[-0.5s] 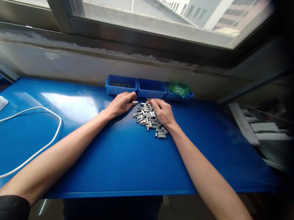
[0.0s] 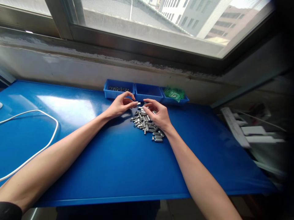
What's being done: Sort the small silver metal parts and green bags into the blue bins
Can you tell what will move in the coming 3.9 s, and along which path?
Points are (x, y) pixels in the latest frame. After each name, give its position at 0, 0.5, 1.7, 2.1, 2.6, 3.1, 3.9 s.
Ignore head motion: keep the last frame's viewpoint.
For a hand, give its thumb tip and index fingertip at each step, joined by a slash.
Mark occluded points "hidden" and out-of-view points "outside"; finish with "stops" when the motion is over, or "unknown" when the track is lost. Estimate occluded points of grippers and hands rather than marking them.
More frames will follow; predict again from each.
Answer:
pile of small silver metal parts: (146, 123) (146, 123) (146, 123) (146, 123) (146, 123) (146, 123) (144, 117)
silver metal cylinder: (138, 103) (145, 100) (148, 93) (148, 93) hidden hidden hidden
silver metal cylinder: hidden hidden (137, 104) (139, 103) (147, 93) hidden hidden
left hand: (140, 103)/(134, 100) (138, 105)/(142, 104) (137, 102)/(137, 102) (139, 104)/(136, 99) (139, 102)/(137, 99) (138, 106)/(138, 106) (143, 127)/(141, 111)
right hand: (143, 107)/(143, 101) (146, 99)/(148, 98) (150, 104)/(148, 104) (141, 106)/(140, 102) (146, 92)/(148, 92) (149, 110)/(148, 104) (149, 104)/(146, 107)

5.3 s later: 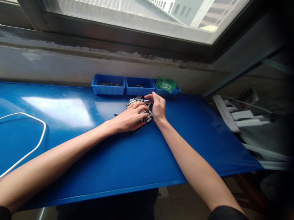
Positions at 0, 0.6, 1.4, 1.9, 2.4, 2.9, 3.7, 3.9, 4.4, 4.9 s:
pile of small silver metal parts: (142, 108) (141, 111) (135, 111) stops
left hand: (146, 122)/(147, 120) (141, 106)/(142, 103) (117, 80)/(114, 77) (123, 113)/(122, 109) (121, 109)/(115, 111) (119, 107)/(119, 107) (115, 83)/(113, 79) (118, 89)/(118, 83) (123, 108)/(125, 108) (121, 107)/(124, 107)
right hand: (154, 90)/(145, 98) (153, 91)/(144, 98) (141, 100)/(137, 104) (140, 100)/(137, 103) (140, 100)/(137, 103) (139, 100)/(136, 104) stops

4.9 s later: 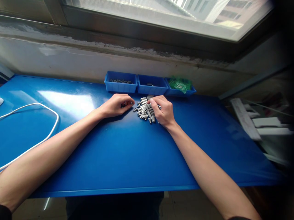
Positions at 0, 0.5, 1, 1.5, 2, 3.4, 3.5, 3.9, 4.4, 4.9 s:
small metal screw: (135, 110) (134, 104) (125, 83) hidden hidden hidden hidden hidden hidden hidden
left hand: (132, 106)/(135, 106) (133, 106)/(135, 105) (127, 90)/(126, 81) (136, 110)/(138, 105) (137, 115)/(140, 110) (126, 89)/(126, 77) (127, 90)/(127, 77) (128, 87)/(129, 72) (137, 113)/(140, 110) (136, 109)/(138, 107)

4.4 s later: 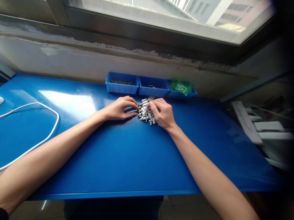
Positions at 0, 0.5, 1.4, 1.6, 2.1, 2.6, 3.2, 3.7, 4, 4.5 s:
left hand: (137, 114)/(140, 112) (136, 111)/(139, 108) (137, 107)/(138, 106) (139, 106)/(137, 105) (134, 96)/(134, 86) (138, 115)/(141, 113) (137, 111)/(138, 109) (137, 108)/(139, 106) (136, 104)/(138, 101) (135, 100)/(136, 90)

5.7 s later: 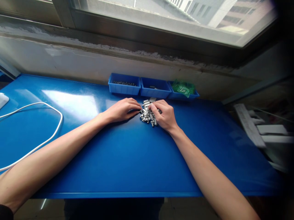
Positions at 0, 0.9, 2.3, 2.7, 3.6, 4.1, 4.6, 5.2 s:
left hand: (140, 113)/(144, 112) (137, 103)/(137, 103) (134, 97)/(139, 94) (132, 95)/(138, 91) (134, 105)/(140, 103) (139, 110)/(147, 104) (141, 110)/(146, 106) (139, 106)/(141, 105)
right hand: (151, 105)/(148, 109) (151, 105)/(148, 110) (150, 105)/(148, 109) (151, 105)/(148, 110) (150, 106)/(147, 110) (150, 106)/(148, 110) (149, 106)/(147, 109) (155, 91)/(150, 101)

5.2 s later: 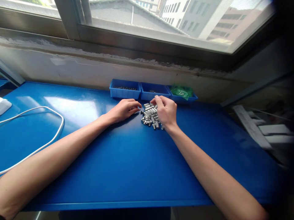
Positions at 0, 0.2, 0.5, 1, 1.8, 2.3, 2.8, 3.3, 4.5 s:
small dark metal screw: hidden hidden hidden (142, 110) (141, 110) (140, 110) (138, 109) (131, 90) hidden
left hand: (140, 110)/(142, 109) (139, 110)/(142, 111) (137, 111)/(143, 110) (139, 108)/(142, 109) (140, 112)/(147, 109) (139, 111)/(143, 108) (140, 110)/(141, 110) (134, 92)/(131, 92) (145, 121)/(146, 118)
right hand: (155, 94)/(151, 104) (152, 98)/(147, 107) (153, 102)/(148, 110) (154, 105)/(151, 108) stops

